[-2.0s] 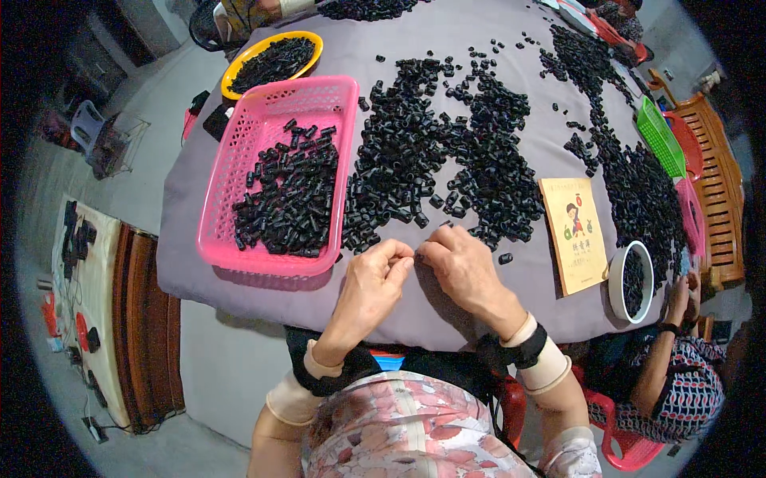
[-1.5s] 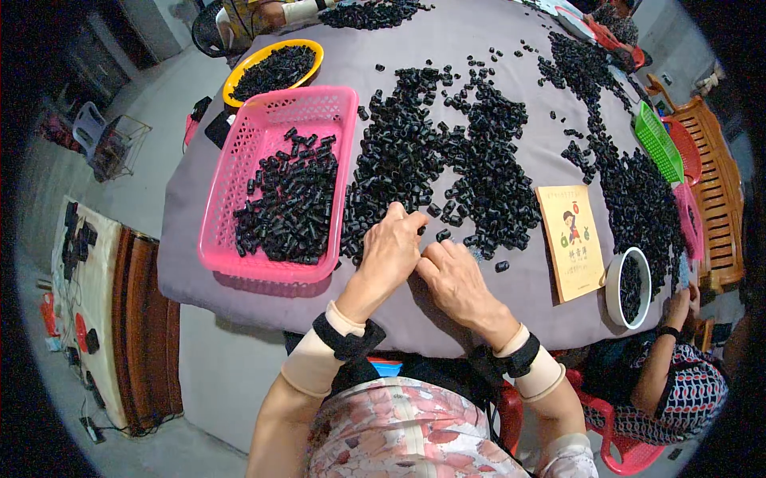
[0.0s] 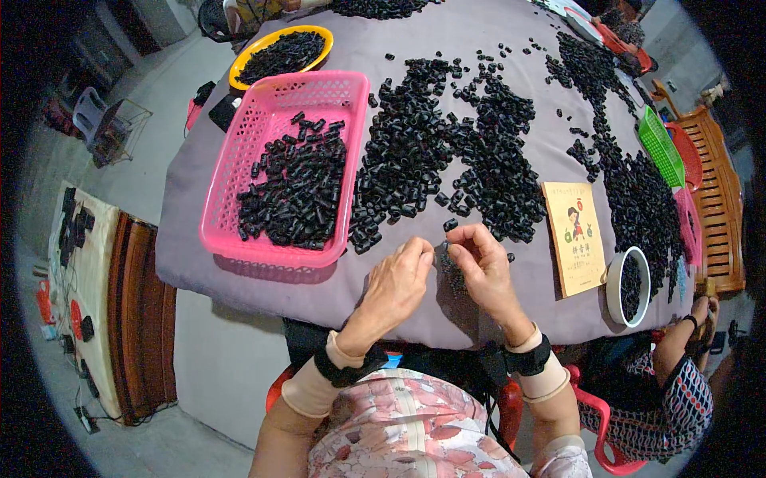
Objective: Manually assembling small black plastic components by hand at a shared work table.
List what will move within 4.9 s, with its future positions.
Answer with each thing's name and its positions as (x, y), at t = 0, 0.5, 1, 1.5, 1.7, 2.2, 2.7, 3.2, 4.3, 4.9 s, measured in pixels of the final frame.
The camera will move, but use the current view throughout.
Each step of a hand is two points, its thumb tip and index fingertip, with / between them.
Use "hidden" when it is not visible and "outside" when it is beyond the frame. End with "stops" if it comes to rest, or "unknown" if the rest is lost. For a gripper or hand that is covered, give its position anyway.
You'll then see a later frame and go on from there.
small black plastic cap: hidden hidden hidden hidden hidden hidden hidden (456, 214) (431, 257) (424, 262)
tiny metal spring: (445, 244) (433, 257) hidden hidden hidden hidden hidden hidden hidden hidden
left hand: (428, 256)/(424, 249) (420, 269)/(417, 250) (424, 273)/(428, 256) (423, 269)/(430, 253) (422, 267)/(430, 252) (413, 261)/(416, 247) stops
right hand: (453, 248)/(453, 239) (446, 263)/(445, 253) (438, 268)/(436, 256) (436, 277)/(435, 260) (436, 278)/(429, 258) (468, 213)/(466, 204) (463, 210)/(463, 205) (459, 220)/(455, 209) (432, 264)/(432, 256) (427, 268)/(430, 260)

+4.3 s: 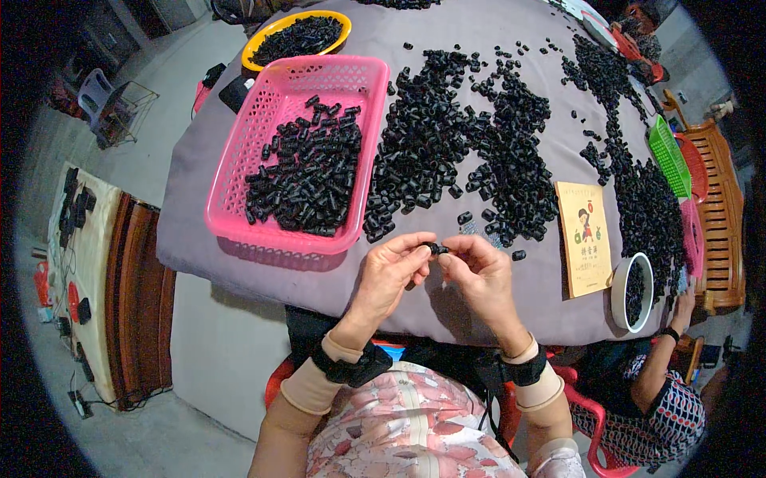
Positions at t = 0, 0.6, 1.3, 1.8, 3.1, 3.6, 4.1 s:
small black plastic cap: (443, 250) (436, 255) (429, 266) (432, 268) hidden hidden hidden
small black plastic cap: (464, 217) (464, 217) (464, 217) (464, 217) (464, 217) (462, 216) (439, 237)
left hand: (423, 250)/(432, 237) (427, 249)/(434, 233) (421, 258)/(428, 239) (424, 259)/(422, 240) (331, 164)/(324, 157) (446, 247)/(445, 240) (441, 239)/(442, 229)
right hand: (444, 257)/(444, 249) (439, 261)/(442, 253) (417, 281)/(421, 250) (421, 285)/(422, 260) (479, 226)/(479, 219) (473, 215)/(468, 206) (454, 244)/(452, 232)

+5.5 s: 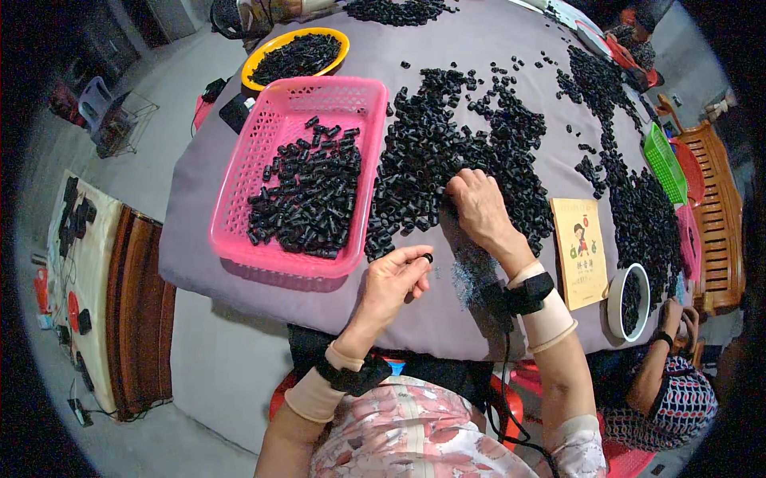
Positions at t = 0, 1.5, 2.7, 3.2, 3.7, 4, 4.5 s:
small black plastic cap: hidden hidden hidden (447, 229) (439, 259) (438, 261) (448, 260)
right hand: (461, 193)/(455, 190) (439, 260)/(439, 256) (452, 231)/(449, 217) (449, 235)/(450, 222) (439, 269)/(437, 252) (440, 267)/(437, 253) (450, 266)/(446, 253)

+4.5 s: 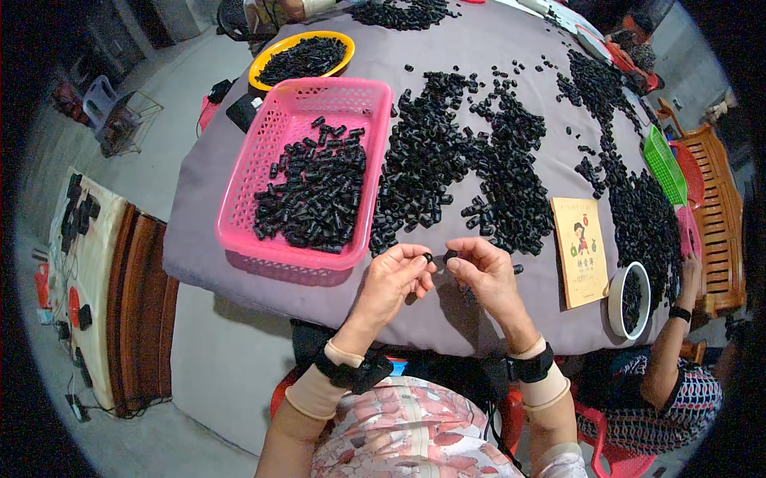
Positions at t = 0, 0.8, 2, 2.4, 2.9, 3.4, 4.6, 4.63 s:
small black plastic cap: (450, 256) (440, 274) stops
right hand: (452, 262)/(449, 249) (489, 263)/(490, 254) (469, 258)/(472, 252) (475, 259)/(470, 249) (470, 260)/(471, 255) (505, 234)/(507, 228) (455, 252)/(452, 249) (453, 255)/(449, 251)

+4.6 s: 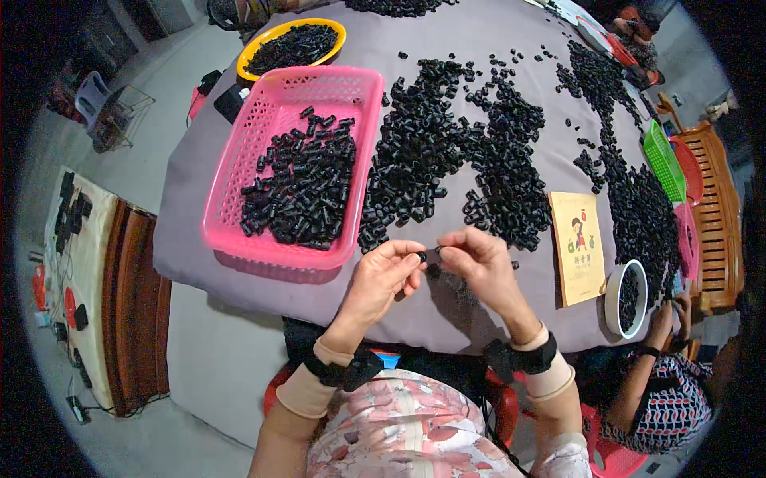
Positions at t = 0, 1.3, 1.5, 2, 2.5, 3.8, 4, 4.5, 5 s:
small black plastic cap: (433, 271) hidden hidden hidden hidden (424, 269) (436, 261) (418, 252) (413, 249)
small black plastic cap: (438, 251) (423, 272) (420, 268) (420, 265) (423, 264) hidden hidden hidden hidden
left hand: (414, 256)/(422, 248) (413, 259)/(420, 251) (410, 258)/(416, 246) (409, 256)/(411, 244) (410, 260)/(408, 242) (403, 244)/(405, 233) (424, 263)/(423, 257) (420, 252)/(425, 245) (414, 253)/(414, 240)
right hand: (446, 250)/(443, 246) (415, 276)/(422, 269) (406, 276)/(411, 251) (409, 278)/(410, 256) (410, 274)/(410, 257) (433, 277)/(430, 264) (437, 272)/(439, 258) (472, 258)/(477, 250) (432, 272)/(434, 268)

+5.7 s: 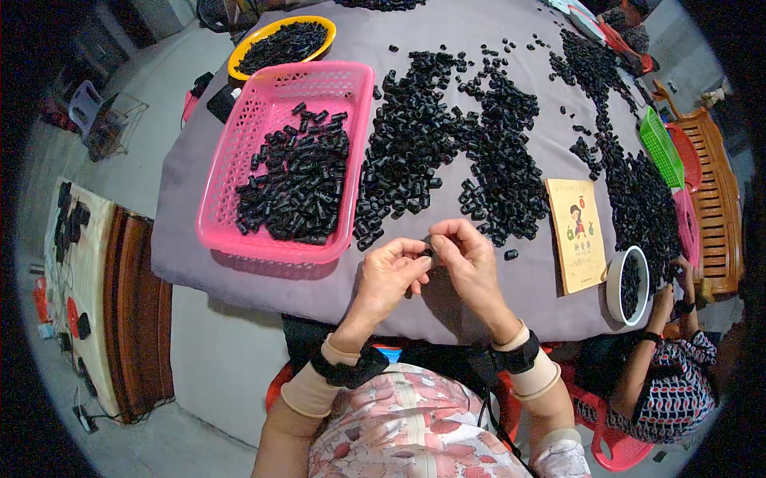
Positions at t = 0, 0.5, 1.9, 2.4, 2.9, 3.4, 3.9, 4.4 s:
left hand: (427, 258)/(426, 248) (426, 258)/(426, 252) (430, 261)/(429, 249) (428, 262)/(428, 250) (426, 259)/(426, 248) (420, 254)/(427, 242) (415, 252)/(423, 246) (409, 243)/(414, 238)
right hand: (435, 240)/(432, 236) (434, 247)/(432, 244) (467, 197)/(456, 187) (479, 174)/(479, 172) (474, 163)/(470, 157) (444, 237)/(434, 235) (439, 254)/(435, 239) (427, 250)/(425, 237)

